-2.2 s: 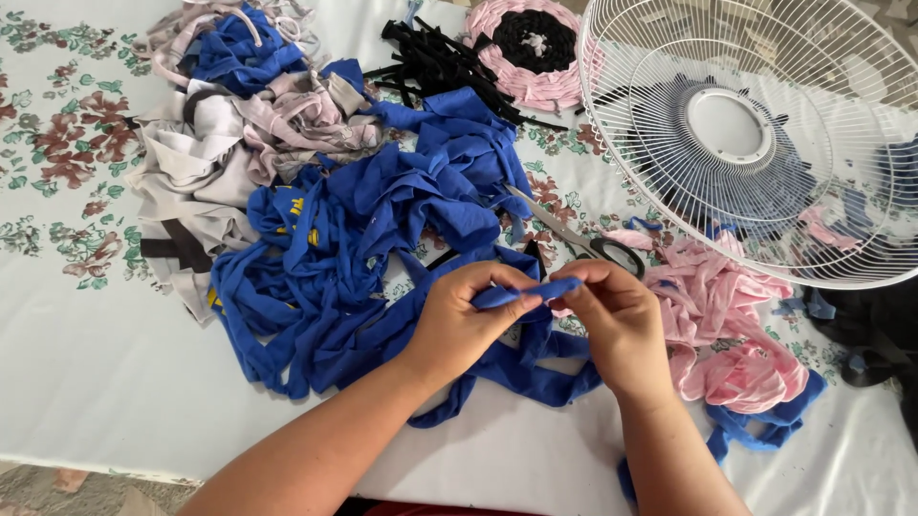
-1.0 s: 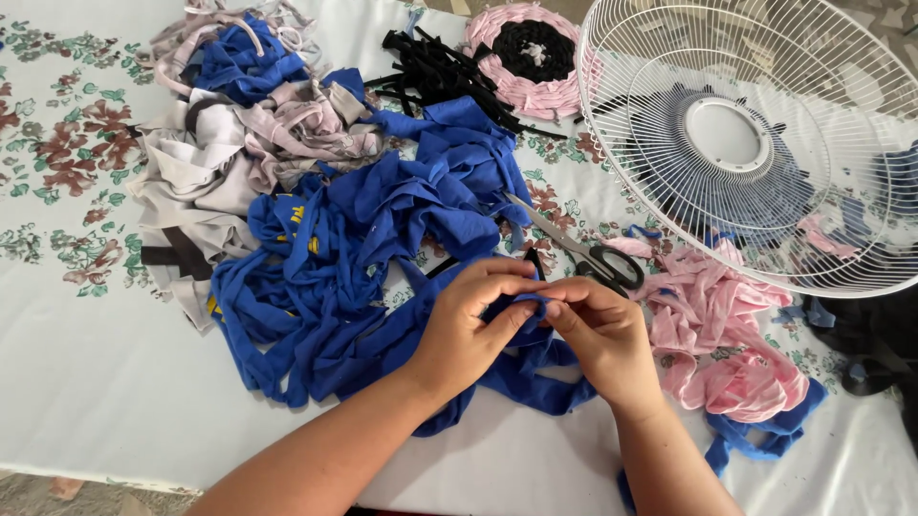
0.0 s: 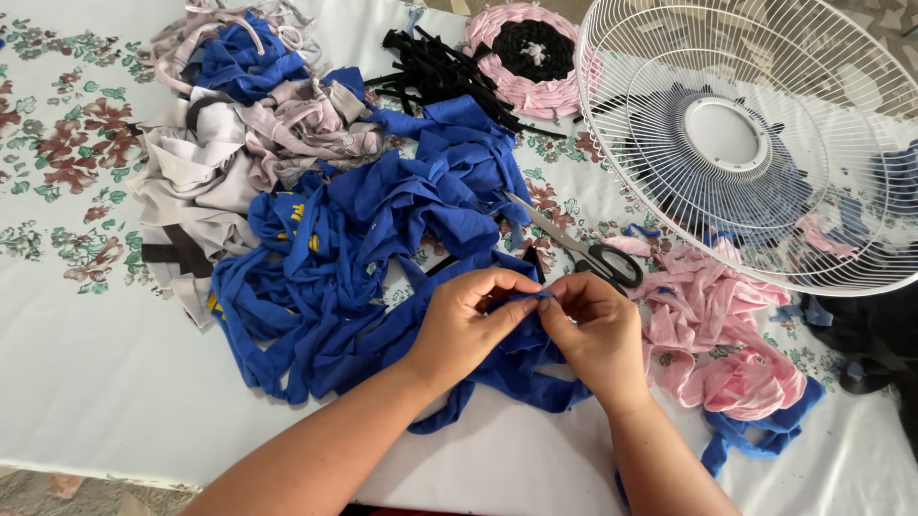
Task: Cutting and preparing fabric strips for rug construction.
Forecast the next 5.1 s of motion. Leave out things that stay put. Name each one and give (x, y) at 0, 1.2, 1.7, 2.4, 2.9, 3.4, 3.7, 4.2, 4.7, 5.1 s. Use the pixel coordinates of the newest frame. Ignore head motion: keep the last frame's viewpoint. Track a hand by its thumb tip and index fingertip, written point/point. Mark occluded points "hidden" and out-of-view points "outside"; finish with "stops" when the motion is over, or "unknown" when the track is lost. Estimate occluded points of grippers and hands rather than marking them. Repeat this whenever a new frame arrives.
long blue fabric strip: (536, 301) (537, 328) (542, 322) (542, 318) (534, 316) (539, 300) (530, 299) (536, 298) (521, 306) (515, 295)
left hand: (531, 306)/(535, 291) (534, 323)/(529, 322) (533, 318)/(527, 321) (527, 298)/(527, 306) (520, 301)/(526, 306) (514, 298)/(517, 294) (511, 302)/(512, 294) (512, 299)/(516, 294) (508, 299)/(515, 290) (490, 276)/(498, 271)
right hand: (544, 304)/(548, 302) (542, 322)/(546, 317) (552, 309)/(552, 312) (562, 301)/(555, 303) (540, 311)/(542, 290) (642, 270)/(631, 271) (574, 286)/(570, 253) (656, 261)/(640, 264) (534, 297)/(531, 256) (778, 266)/(773, 275)

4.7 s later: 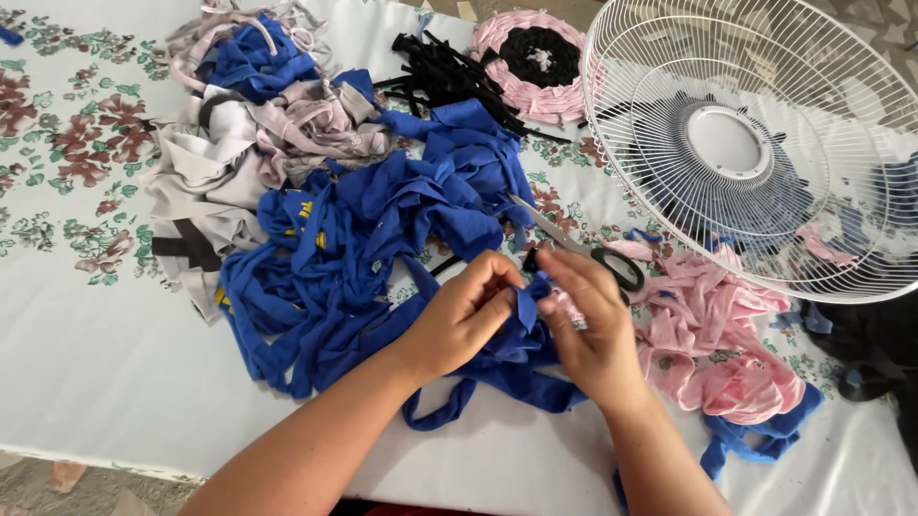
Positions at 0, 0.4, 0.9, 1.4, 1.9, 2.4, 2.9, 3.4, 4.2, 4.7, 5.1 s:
long blue fabric strip: (526, 305) (520, 294) (522, 302) (531, 307) (565, 274) (566, 307) (558, 301) (563, 299) (547, 300) (530, 296) (570, 316)
left hand: (513, 298)/(520, 289) (496, 275)/(505, 270) (505, 284)/(513, 278) (517, 296)/(527, 288) (481, 261)/(484, 256) (530, 299)/(525, 244) (526, 309)/(529, 302) (532, 316)/(530, 303) (521, 302)/(512, 320) (544, 330)/(544, 250) (539, 321)/(527, 317)
right hand: (539, 296)/(537, 256) (780, 271)/(775, 279) (598, 277)/(584, 278) (552, 292)/(541, 252) (748, 250)/(735, 246) (643, 282)/(621, 292) (626, 280)/(614, 311) (617, 270)/(598, 315) (573, 292)/(558, 322) (533, 313)/(524, 312) (636, 292)/(625, 304)

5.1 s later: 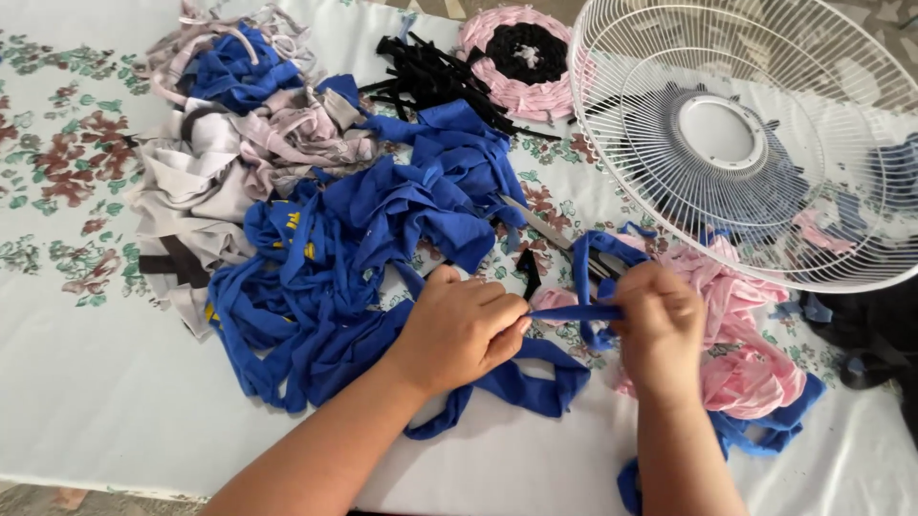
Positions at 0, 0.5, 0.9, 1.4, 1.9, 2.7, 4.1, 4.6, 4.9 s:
long blue fabric strip: (562, 312) (549, 295) (553, 294) (580, 276) (550, 253) (485, 259) (476, 238) (494, 262) (503, 265)
black-handled scissors: (562, 244) (562, 244) (562, 244) (562, 244) (562, 244) (562, 244) (589, 237) (593, 241) (597, 244)
left hand: (530, 319)/(519, 315) (516, 305)/(509, 300) (516, 326)/(508, 316) (497, 290)/(480, 335) (536, 322)/(552, 316) (495, 277)/(464, 204) (489, 275)/(470, 216) (518, 294)/(496, 226) (524, 310)/(500, 224)
right hand: (629, 285)/(618, 298) (581, 267)/(574, 241) (668, 237)/(655, 276) (735, 229)/(717, 273) (611, 265)/(578, 266) (571, 300)/(583, 262) (574, 286)/(567, 276) (532, 304)/(557, 280) (538, 301)/(560, 278)

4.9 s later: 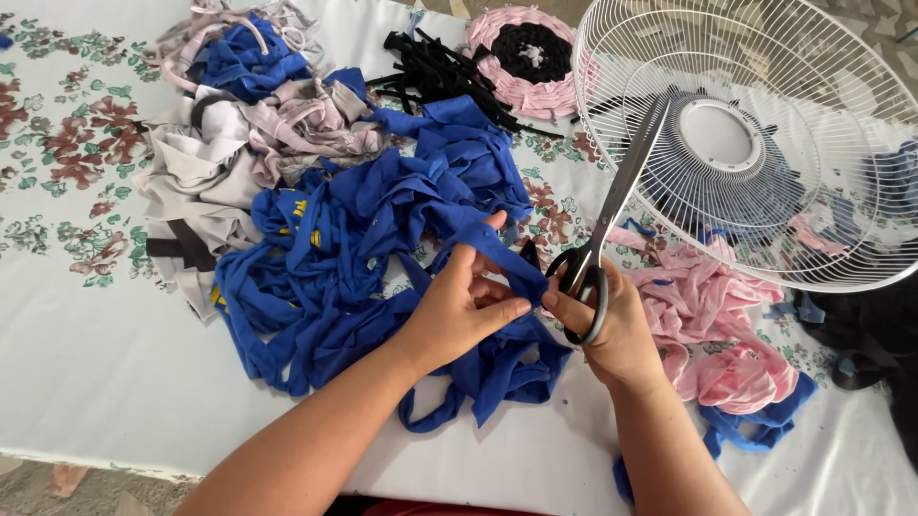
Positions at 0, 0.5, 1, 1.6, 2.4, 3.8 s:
long blue fabric strip: (505, 261) (492, 250) (477, 251) (473, 242) (483, 250) (481, 249)
black-handled scissors: (598, 239) (562, 241) (596, 240) (573, 247) (558, 249) (618, 236)
left hand: (525, 305)/(502, 220) (492, 268)/(485, 203) (421, 208)/(438, 196) (501, 273)/(457, 192) (519, 313)/(483, 204) (499, 276)/(477, 197)
right hand: (538, 297)/(560, 274) (518, 303)/(544, 272) (534, 295)/(574, 270) (521, 309)/(560, 278) (514, 309)/(549, 278) (555, 280)/(590, 263)

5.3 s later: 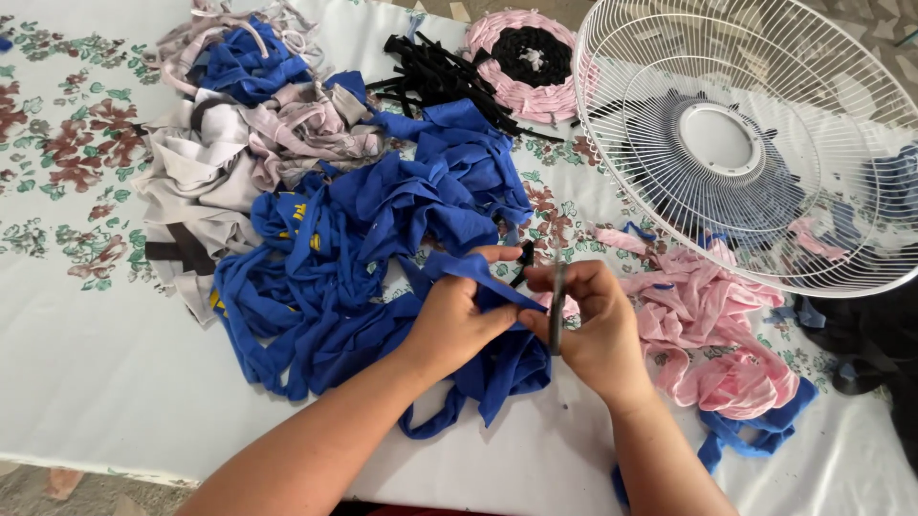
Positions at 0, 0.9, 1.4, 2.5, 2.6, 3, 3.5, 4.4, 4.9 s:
long blue fabric strip: (485, 277) (492, 282) (493, 255) (482, 243) (479, 243) (482, 266) (480, 252) (491, 264) (487, 267)
black-handled scissors: (556, 287) (553, 257) (602, 241) (573, 244) (580, 242) (548, 268) (589, 244) stops
left hand: (522, 316)/(523, 254) (475, 244)/(488, 262) (451, 242)/(456, 217) (474, 254)/(453, 208) (482, 261)/(462, 225) (488, 268)/(466, 243) (481, 261)/(467, 230) (502, 285)/(502, 264) (504, 279)/(479, 264)
right hand: (514, 323)/(551, 284) (514, 325)/(540, 289) (554, 292)/(584, 269) (534, 293)/(566, 273) (536, 297)/(566, 272) (511, 330)/(539, 289) (530, 301)/(569, 271) (534, 293)/(561, 275) (535, 292)/(563, 273)

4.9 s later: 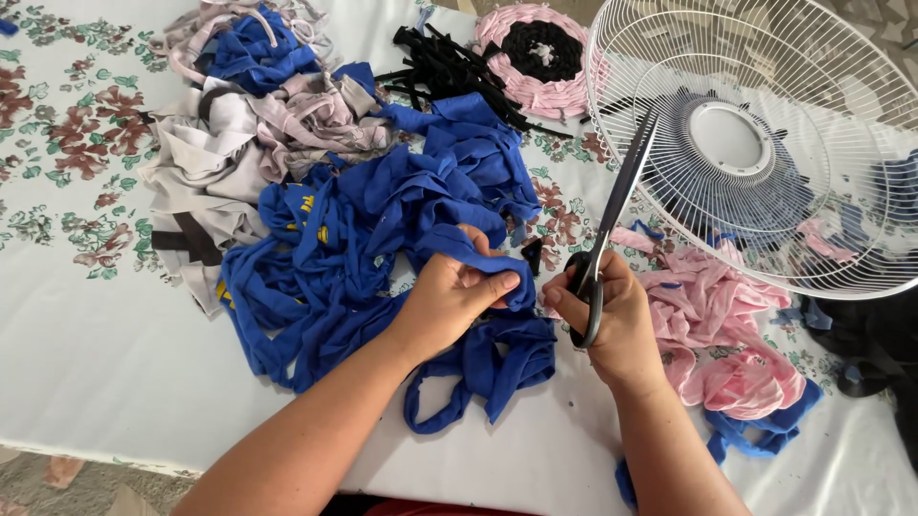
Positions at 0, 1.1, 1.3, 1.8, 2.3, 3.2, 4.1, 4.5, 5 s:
long blue fabric strip: (495, 265) (447, 223) (438, 221) (449, 225) (447, 225) (443, 225) (427, 217) (421, 213) (429, 216)
black-handled scissors: (602, 241) (535, 269) (529, 274) (526, 278) (522, 278) (523, 279) stops
left hand: (512, 278)/(487, 262) (474, 240)/(437, 218) (472, 239)/(425, 215) (480, 250)/(429, 218) (477, 251)/(429, 215) (479, 248)/(434, 215) (443, 218)/(413, 206) (442, 218)/(413, 203) (454, 225)/(422, 205)
right hand: (544, 291)/(572, 272) (519, 325)/(562, 292) (517, 328)/(562, 298) (509, 323)/(556, 297) (507, 329)/(550, 302) (511, 330)/(551, 305) (510, 334)/(547, 313) (511, 338)/(548, 317) (512, 342)/(549, 316)

